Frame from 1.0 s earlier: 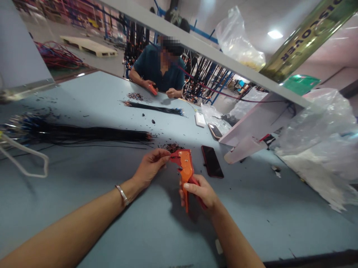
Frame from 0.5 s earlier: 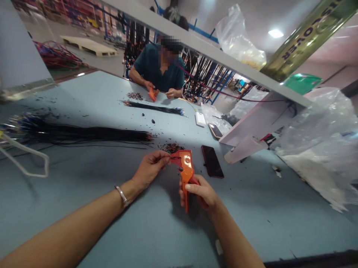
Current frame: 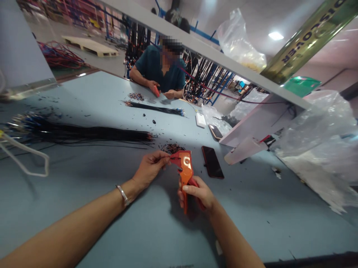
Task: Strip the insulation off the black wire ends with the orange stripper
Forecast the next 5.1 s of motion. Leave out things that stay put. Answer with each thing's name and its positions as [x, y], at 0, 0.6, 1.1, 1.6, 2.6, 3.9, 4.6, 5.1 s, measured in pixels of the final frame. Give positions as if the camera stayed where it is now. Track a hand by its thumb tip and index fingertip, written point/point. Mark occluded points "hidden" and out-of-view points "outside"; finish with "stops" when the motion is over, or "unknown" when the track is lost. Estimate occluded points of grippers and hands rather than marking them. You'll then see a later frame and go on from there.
orange and red wire stripper: [186, 171] [186, 171] [186, 170] [188, 168] [184, 165] [182, 163] stops
left hand: [171, 158]/[170, 161] [170, 158]/[170, 160] [171, 157]/[170, 160] [170, 155]/[168, 158] [175, 160]/[170, 168] [175, 162]/[173, 169] stops
right hand: [183, 188]/[181, 187] [179, 184]/[181, 188] [180, 185]/[180, 187] [184, 182]/[181, 179] [180, 183]/[180, 181] [177, 179]/[176, 177] [177, 179]/[176, 176] [177, 178]/[178, 179]

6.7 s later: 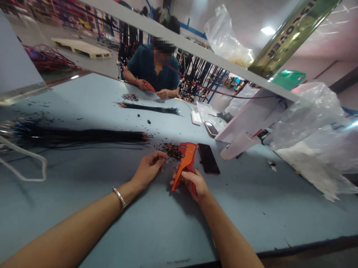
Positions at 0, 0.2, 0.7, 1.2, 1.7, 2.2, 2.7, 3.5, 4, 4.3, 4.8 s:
orange and red wire stripper: [186, 161] [188, 161] [211, 156] [202, 156] [190, 190] [200, 174] [193, 165] [203, 173] [189, 177] [180, 170] [196, 170]
thin black wire: [101, 147] [99, 147] [104, 147] [103, 146] [104, 147] [104, 146] [105, 146] [108, 144] [102, 148] stops
left hand: [166, 159]/[167, 158] [166, 160]/[167, 158] [167, 159]/[167, 158] [167, 160]/[168, 159] [165, 158]/[166, 156] [165, 158]/[165, 156] [164, 158]/[165, 156] [165, 158]/[166, 156] [162, 155]/[163, 153] stops
right hand: [182, 173]/[178, 169] [183, 173]/[179, 168] [206, 160]/[203, 157] [196, 169]/[194, 160] [195, 206]/[198, 188] [202, 185]/[206, 175] [195, 175]/[199, 165] [206, 181]/[208, 173] [197, 187]/[196, 173] [181, 181]/[188, 174] [200, 177]/[205, 174]

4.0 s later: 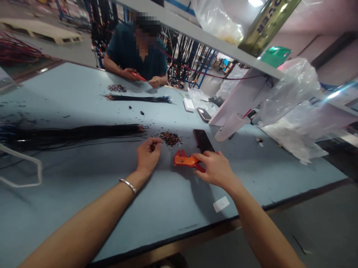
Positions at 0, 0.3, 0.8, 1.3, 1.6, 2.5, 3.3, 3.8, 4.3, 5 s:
orange and red wire stripper: [189, 161] [179, 156] [194, 154] [183, 144] [178, 159] [170, 146] [187, 152] [196, 151] stops
thin black wire: [98, 144] [96, 144] [96, 144] [96, 144] [97, 144] [93, 142] [75, 148] [80, 150] [80, 150] [84, 147]
left hand: [160, 144]/[161, 142] [158, 143]/[159, 142] [158, 144]/[160, 142] [158, 144]/[159, 143] [158, 143]/[158, 141] [150, 140]/[150, 139] [146, 142]/[147, 140] [66, 145]/[72, 141] outside [85, 140]/[89, 142]
right hand: [196, 168]/[194, 156] [182, 165]/[187, 158] [199, 159]/[202, 156] [187, 150]/[190, 146] [182, 162]/[186, 158] [176, 151]/[177, 143] [194, 159]/[180, 154] [195, 161]/[184, 152] [195, 161]/[189, 153] [195, 160]/[188, 152]

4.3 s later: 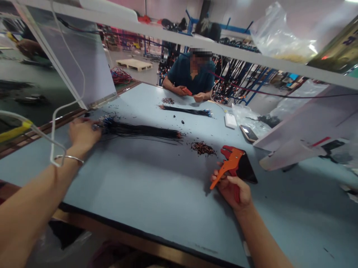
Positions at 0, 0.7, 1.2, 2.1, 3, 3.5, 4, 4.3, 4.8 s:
orange and red wire stripper: [230, 165] [230, 164] [229, 164] [230, 164] [230, 163] [230, 163] [236, 164] [241, 163] [268, 163]
thin black wire: [138, 138] [141, 137] [103, 78] [170, 154] [170, 155] [169, 154] [169, 169] [161, 179] [178, 167]
left hand: [103, 126]/[102, 121] [143, 132]/[144, 134] [103, 73]/[106, 76] [171, 156]/[176, 156] [181, 149]/[180, 151] [183, 164]/[184, 164] [178, 174]/[178, 178] [176, 181]/[174, 190] [189, 167]/[191, 170]
right hand: [228, 177]/[222, 166] [228, 176]/[221, 165] [228, 175]/[221, 164] [229, 174]/[222, 164] [229, 172]/[223, 163] [229, 172]/[222, 163] [235, 172]/[230, 162] [242, 172]/[236, 162] [268, 173]/[264, 160]

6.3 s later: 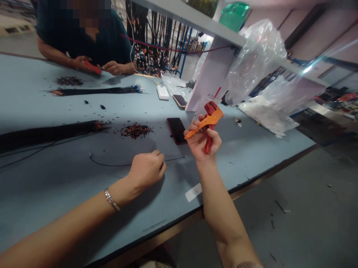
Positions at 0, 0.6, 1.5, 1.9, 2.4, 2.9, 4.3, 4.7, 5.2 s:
orange and red wire stripper: [208, 122] [204, 123] [201, 123] [183, 133] [191, 164] [183, 140] [164, 141] [170, 140] [157, 137]
thin black wire: [137, 164] [123, 166] [108, 166] [74, 182] [66, 183] [65, 184] [63, 184] stops
left hand: [163, 161]/[157, 166] [152, 161]/[150, 165] [140, 161]/[133, 169] [118, 172]/[119, 174] [113, 172]/[116, 174] stops
right hand: [208, 130]/[208, 116] [204, 129]/[201, 120] [199, 132]/[194, 120] [181, 149]/[177, 136] [202, 169]/[193, 157] [192, 152]/[186, 136] [175, 147]/[169, 136] [177, 145]/[173, 133] [165, 147]/[161, 134]

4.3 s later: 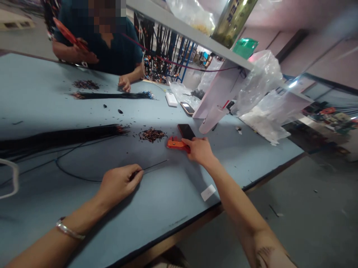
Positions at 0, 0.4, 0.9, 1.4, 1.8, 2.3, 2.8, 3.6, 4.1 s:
orange and red wire stripper: [179, 145] [184, 144] [174, 141] [174, 145] [176, 146] [168, 152] [172, 157] [160, 165] [154, 173]
thin black wire: [100, 181] [99, 182] [99, 182] [94, 183] [96, 180] [93, 195] [62, 207] [66, 215] [62, 215]
left hand: [141, 173]/[141, 176] [141, 172]/[141, 176] [140, 171]/[140, 175] [136, 169]/[139, 167] [137, 170]/[140, 166] [148, 174]/[152, 174] [132, 161]/[136, 166] [139, 162]/[143, 170] [138, 161]/[144, 166]
right hand: [189, 150]/[183, 141] [192, 148]/[187, 138] [181, 150]/[177, 139] [172, 158]/[166, 146] [173, 163]/[168, 149] [168, 169]/[159, 155] [169, 174]/[162, 161] [162, 184]/[155, 174] [165, 179]/[155, 163]

